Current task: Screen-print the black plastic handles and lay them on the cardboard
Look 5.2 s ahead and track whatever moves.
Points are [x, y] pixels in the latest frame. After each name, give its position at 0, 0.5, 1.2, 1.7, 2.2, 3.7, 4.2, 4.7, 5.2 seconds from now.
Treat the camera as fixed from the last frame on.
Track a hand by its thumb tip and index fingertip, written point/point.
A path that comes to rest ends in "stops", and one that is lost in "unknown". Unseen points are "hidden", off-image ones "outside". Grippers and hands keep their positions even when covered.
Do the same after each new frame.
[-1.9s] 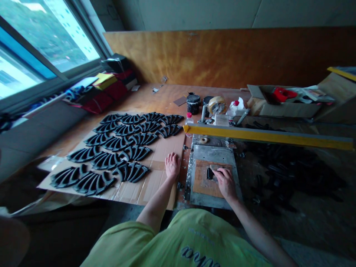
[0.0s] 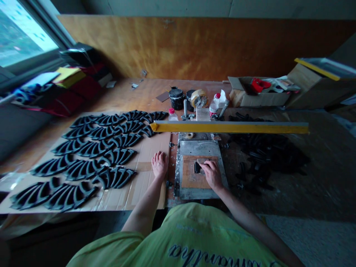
yellow-edged screen-printing frame: [220, 128] [220, 128] [220, 128] [220, 128] [220, 128] [220, 128] [220, 129] [206, 165] [200, 168]
clear plastic squeegee: [203, 114] [203, 114] [203, 114] [203, 114] [203, 114] [203, 114] [203, 114] [203, 114] [197, 154]
left hand: [166, 157]/[164, 154] [166, 157]/[164, 154] [166, 157]/[164, 154] [167, 157]/[164, 154] [167, 157]/[164, 153] [163, 158]/[163, 156] [162, 129]/[168, 132] [171, 157]/[177, 156] [179, 171]/[175, 162]
right hand: [204, 167]/[198, 164] [204, 167]/[198, 165] [204, 167]/[199, 164] [239, 161]/[238, 157] unknown

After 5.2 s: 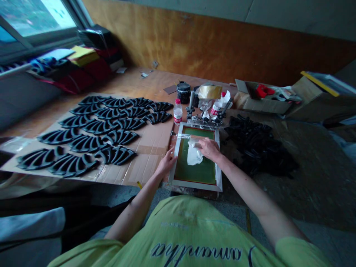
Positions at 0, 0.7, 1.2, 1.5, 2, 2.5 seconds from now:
yellow-edged screen-printing frame: [196, 156] [197, 156] [211, 137] [218, 112] stops
clear plastic squeegee: [196, 142] [199, 155] [203, 120] hidden hidden hidden
black plastic handle: hidden hidden [200, 157] [199, 157] [171, 142] [154, 142]
left hand: [177, 157]/[174, 149] [178, 157]/[175, 151] [170, 123]/[177, 127] [169, 108]/[177, 113] [175, 144]/[176, 150] [160, 142]/[154, 145]
right hand: [198, 148]/[199, 147] [197, 159]/[196, 158] [223, 141]/[223, 148] [203, 158]/[206, 159] [187, 160]/[186, 157] [229, 163]/[228, 160]

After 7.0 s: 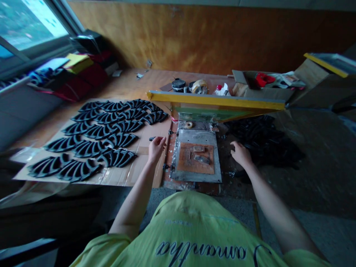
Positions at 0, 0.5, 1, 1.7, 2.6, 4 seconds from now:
yellow-edged screen-printing frame: [210, 106] [212, 104] [201, 151] [196, 152] [210, 130] [224, 103]
clear plastic squeegee: hidden hidden [196, 128] [196, 156] [197, 114] hidden
black plastic handle: hidden [198, 154] hidden hidden [199, 155] [149, 144]
left hand: [166, 138]/[165, 141] [160, 105]/[168, 112] [170, 142]/[174, 142] [176, 157]/[173, 150] [158, 120]/[171, 122] [154, 143]/[148, 147]
right hand: [233, 150]/[230, 145] [201, 156]/[196, 154] [219, 144]/[216, 144] [202, 159]/[199, 161] [218, 135]/[220, 137] [253, 162]/[244, 158]

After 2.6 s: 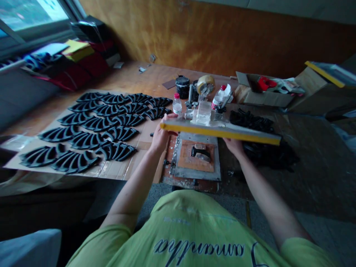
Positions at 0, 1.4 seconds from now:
yellow-edged screen-printing frame: [211, 130] [227, 104]
black plastic handle: [200, 153] [150, 139]
left hand: [166, 115]/[177, 118] [155, 138]/[149, 142]
right hand: [221, 134]/[222, 136] [251, 163]/[243, 159]

